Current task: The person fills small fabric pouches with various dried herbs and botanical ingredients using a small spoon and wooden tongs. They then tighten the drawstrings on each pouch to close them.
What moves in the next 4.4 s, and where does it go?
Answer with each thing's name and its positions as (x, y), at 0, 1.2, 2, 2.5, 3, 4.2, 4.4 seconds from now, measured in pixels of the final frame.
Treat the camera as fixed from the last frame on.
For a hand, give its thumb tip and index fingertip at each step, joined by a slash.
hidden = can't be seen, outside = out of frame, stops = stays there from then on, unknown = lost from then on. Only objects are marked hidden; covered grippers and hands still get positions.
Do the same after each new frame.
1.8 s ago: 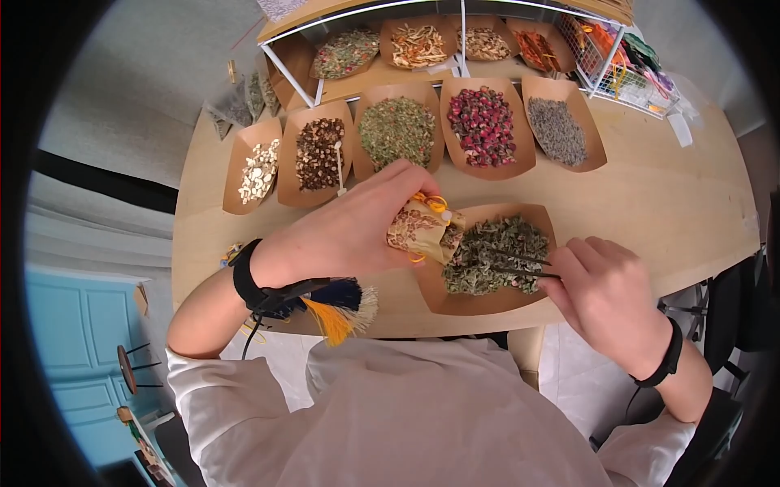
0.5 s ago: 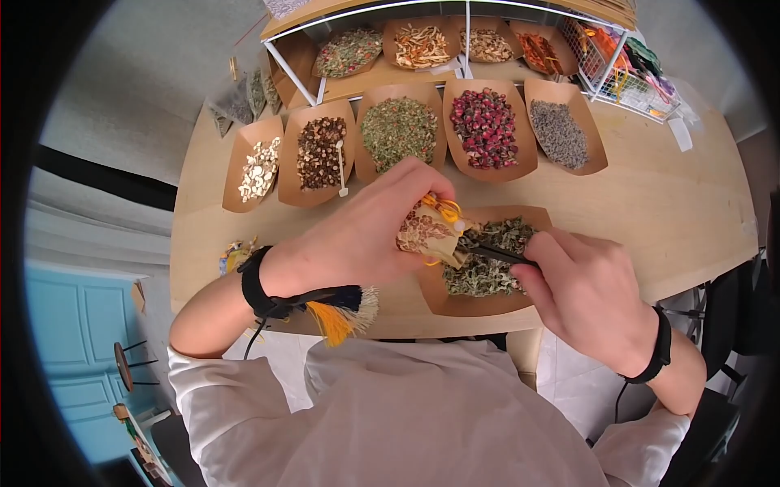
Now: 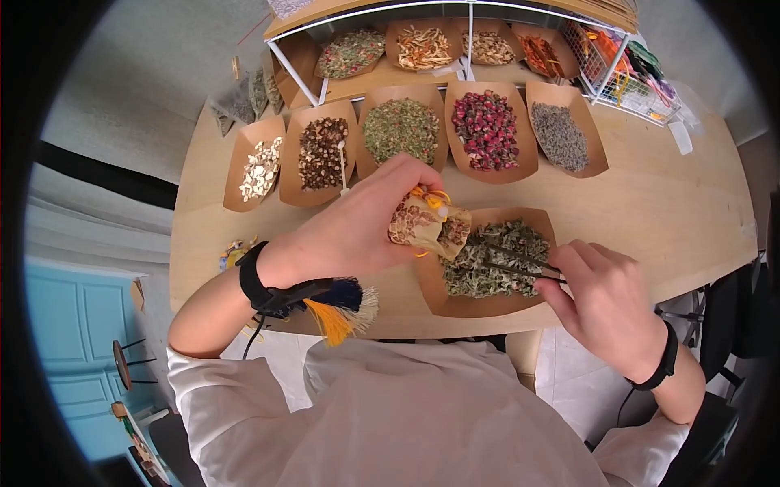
beige floral drawstring pouch: (427, 225) (434, 232) (438, 234) (447, 227) (436, 230) (434, 238) (435, 239)
dark wooden tongs: (524, 263) (481, 234) (462, 242) (480, 229) (496, 241) (492, 252) (480, 251)
left hand: (416, 248)/(437, 196) (419, 262)/(456, 192) (426, 255)/(468, 199) (443, 253)/(466, 197) (429, 253)/(454, 201) (424, 262)/(458, 214) unknown
right hand: (548, 284)/(565, 274) (504, 255)/(514, 243) (506, 265)/(505, 249) (512, 247)/(511, 230) (533, 263)/(540, 256) (516, 277)/(523, 255) (509, 272)/(513, 255)

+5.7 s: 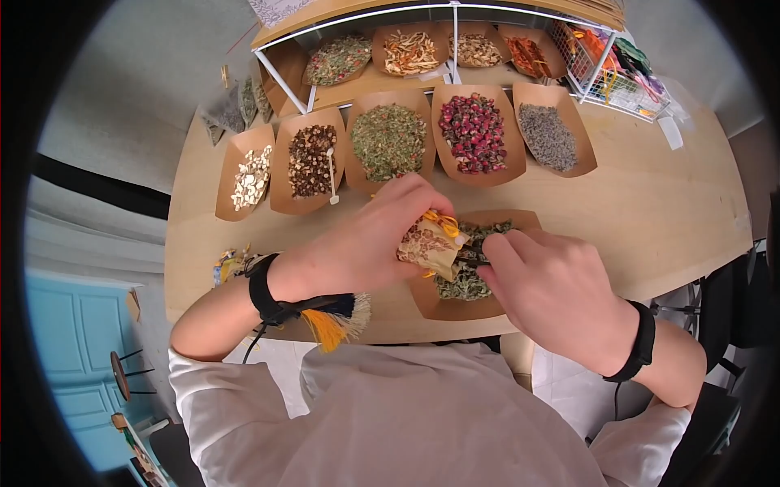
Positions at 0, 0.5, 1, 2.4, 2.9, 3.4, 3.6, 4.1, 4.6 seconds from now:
beige floral drawstring pouch: (431, 245) (423, 238) (418, 235) (418, 231) (431, 228) (425, 227) (417, 222) (411, 221) (410, 235)
dark wooden tongs: (475, 258) (494, 255) (510, 262) (449, 240) (469, 234) (503, 250) (515, 257) (525, 265) (521, 258)
left hand: (415, 260)/(446, 217) (411, 251)/(435, 209) (409, 257)/(427, 209) (416, 248)/(442, 192) (417, 242)/(449, 198) (416, 241)/(434, 195) (410, 236)/(426, 191) (401, 242)/(419, 190) (406, 269)/(433, 205)
right hand: (496, 271)/(508, 264) (546, 280)/(544, 271) (546, 286)/(559, 272) (461, 260)/(482, 248) (480, 250)/(498, 242) (519, 259)/(533, 259) (526, 265)/(541, 264) (539, 278)/(555, 271) (549, 282)/(573, 273)

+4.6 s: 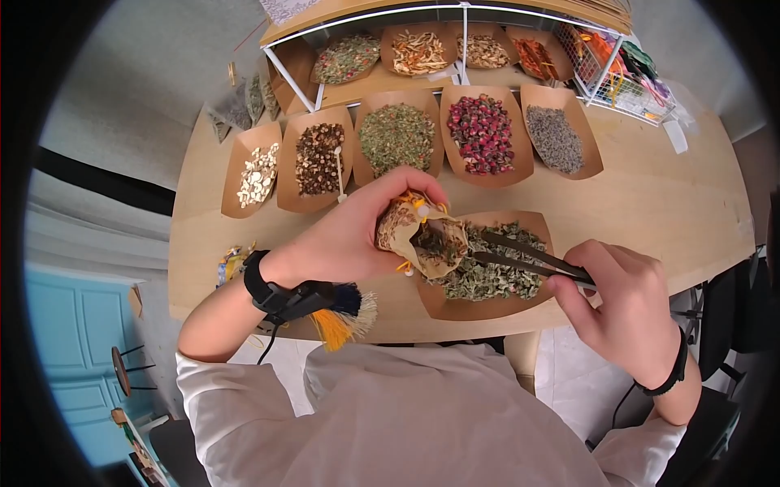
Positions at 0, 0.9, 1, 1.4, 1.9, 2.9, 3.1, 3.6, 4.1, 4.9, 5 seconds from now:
beige floral drawstring pouch: (419, 235) (442, 227) (446, 227) (455, 219) (460, 218) (449, 219) (441, 219) (436, 220) (457, 232) (442, 226) (442, 228)
dark wooden tongs: (529, 259) (493, 230) (483, 225) (489, 223) (497, 207) (557, 262) (554, 273) (576, 269) (497, 230) (521, 247) (531, 249)
left hand: (415, 269)/(443, 205) (436, 258)/(466, 192) (437, 255)/(470, 188) (426, 241)/(482, 179) (443, 248)/(488, 185) (432, 246)/(464, 193) (431, 248)/(457, 193) (431, 253)/(459, 193) (441, 261)/(485, 192) (435, 256)/(475, 187) (433, 257)/(474, 191)
right hand: (556, 284)/(580, 274) (517, 254)/(533, 238) (511, 246)/(524, 231) (514, 234)/(520, 219) (518, 234)/(518, 223) (574, 281)/(596, 284) (571, 291)/(592, 292) (591, 291)/(616, 284) (534, 252)/(546, 250) (569, 283)/(590, 272) (571, 282)/(594, 271)

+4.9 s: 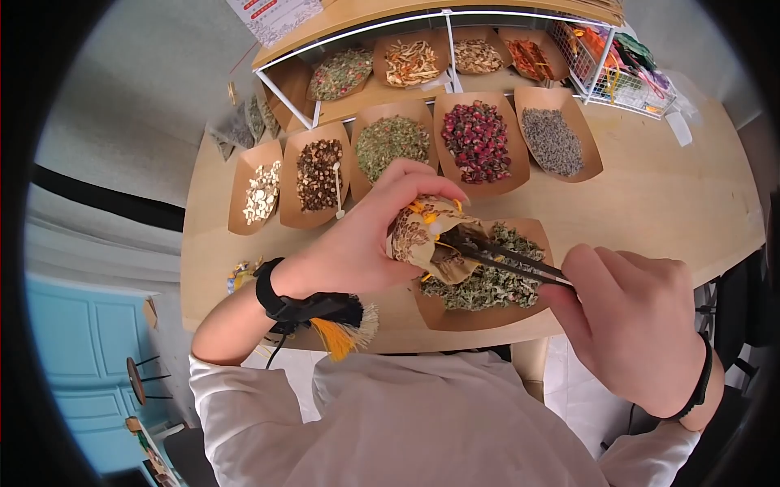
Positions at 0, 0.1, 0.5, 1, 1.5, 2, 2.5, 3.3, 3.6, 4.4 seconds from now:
beige floral drawstring pouch: (431, 240) (431, 242) (427, 258) (441, 269) (446, 267) (465, 277) (468, 268) (497, 262) (491, 259) (470, 273)
dark wooden tongs: (507, 259) (516, 262) (484, 259) (487, 286) (475, 275) (501, 275) (511, 269) (554, 279) (560, 284) (523, 293)
left hand: (427, 269)/(462, 200) (426, 270)/(461, 204) (422, 307)/(446, 226) (432, 282)/(460, 228) (447, 307)/(477, 222) (456, 302)/(481, 255) (443, 286)/(489, 244) (449, 270)/(484, 239) (448, 267)/(481, 235) (438, 286)/(495, 251)
right hand: (559, 294)/(579, 283) (560, 293)/(582, 282) (541, 294)/(549, 270) (507, 309)/(527, 297) (507, 304)/(523, 287) (525, 297)/(543, 282) (514, 289)/(533, 267) (547, 290)/(563, 277) (574, 299)/(589, 291) (562, 318)/(569, 302)

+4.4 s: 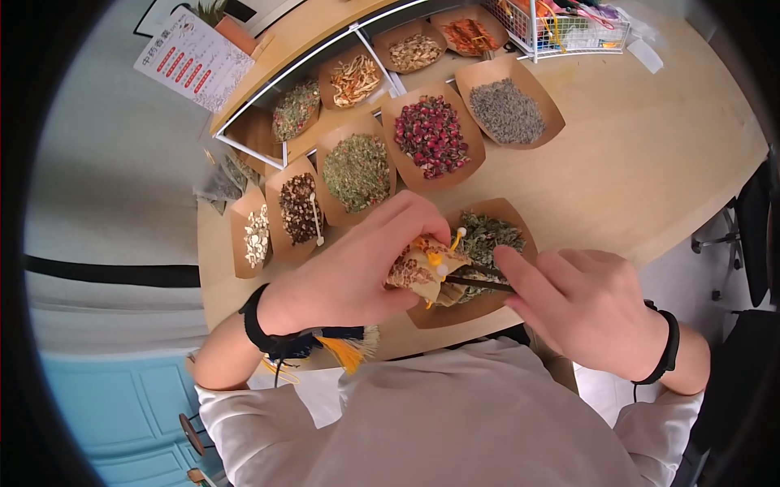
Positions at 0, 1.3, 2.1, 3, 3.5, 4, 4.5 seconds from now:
beige floral drawstring pouch: (427, 270) (412, 265) (407, 256) stops
dark wooden tongs: (483, 279) (443, 276) (477, 274) (490, 266) (479, 272) (483, 265) (477, 273)
left hand: (402, 289)/(443, 244) (414, 280)/(442, 230) (393, 271)/(434, 225) (389, 267)/(426, 221) stops
right hand: (535, 296)/(533, 278) (515, 307)/(511, 292) (545, 313)/(540, 282) (550, 304)/(557, 295) (530, 296)/(544, 292) (550, 307)/(552, 298) (529, 297)/(542, 294)

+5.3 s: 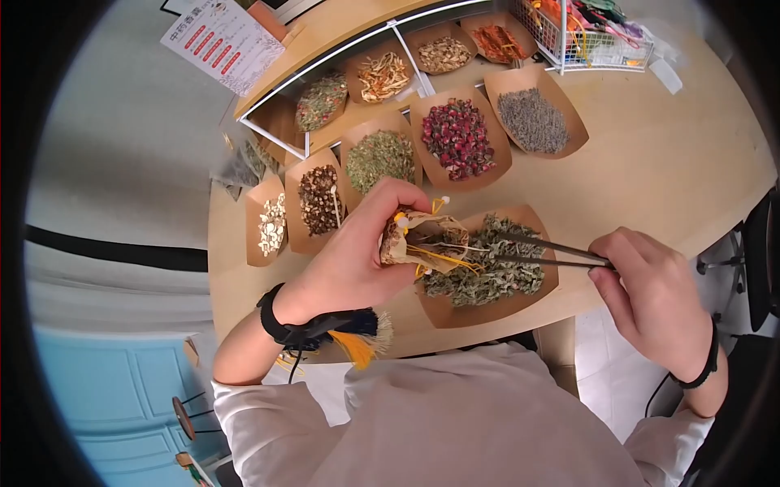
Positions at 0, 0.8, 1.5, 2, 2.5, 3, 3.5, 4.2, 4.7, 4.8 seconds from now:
beige floral drawstring pouch: (423, 242) (423, 248) (405, 273) (413, 243) (406, 278) (398, 315) (394, 351) (396, 337) (396, 332) (399, 331)
dark wooden tongs: (553, 253) (527, 252) (472, 296) (531, 265) (386, 278) (405, 349) (386, 382) (409, 351) (437, 352) (446, 334)
left hand: (406, 261)/(425, 211) (420, 271)/(418, 218) (430, 304)/(407, 245) (438, 279)/(401, 210) (432, 332)/(405, 256) (413, 342)/(413, 288) (419, 396)/(435, 294) (412, 373)/(404, 293) (408, 363)/(404, 287) (407, 362)/(405, 288)
right hand: (598, 275)/(605, 262) (561, 283)/(569, 275) (528, 322)/(528, 306) (461, 284)/(501, 286) (422, 279)/(426, 265) (425, 333)/(416, 321) (411, 353)/(390, 343) (457, 374)/(439, 351) (493, 381)/(470, 361) (508, 367)/(486, 348)

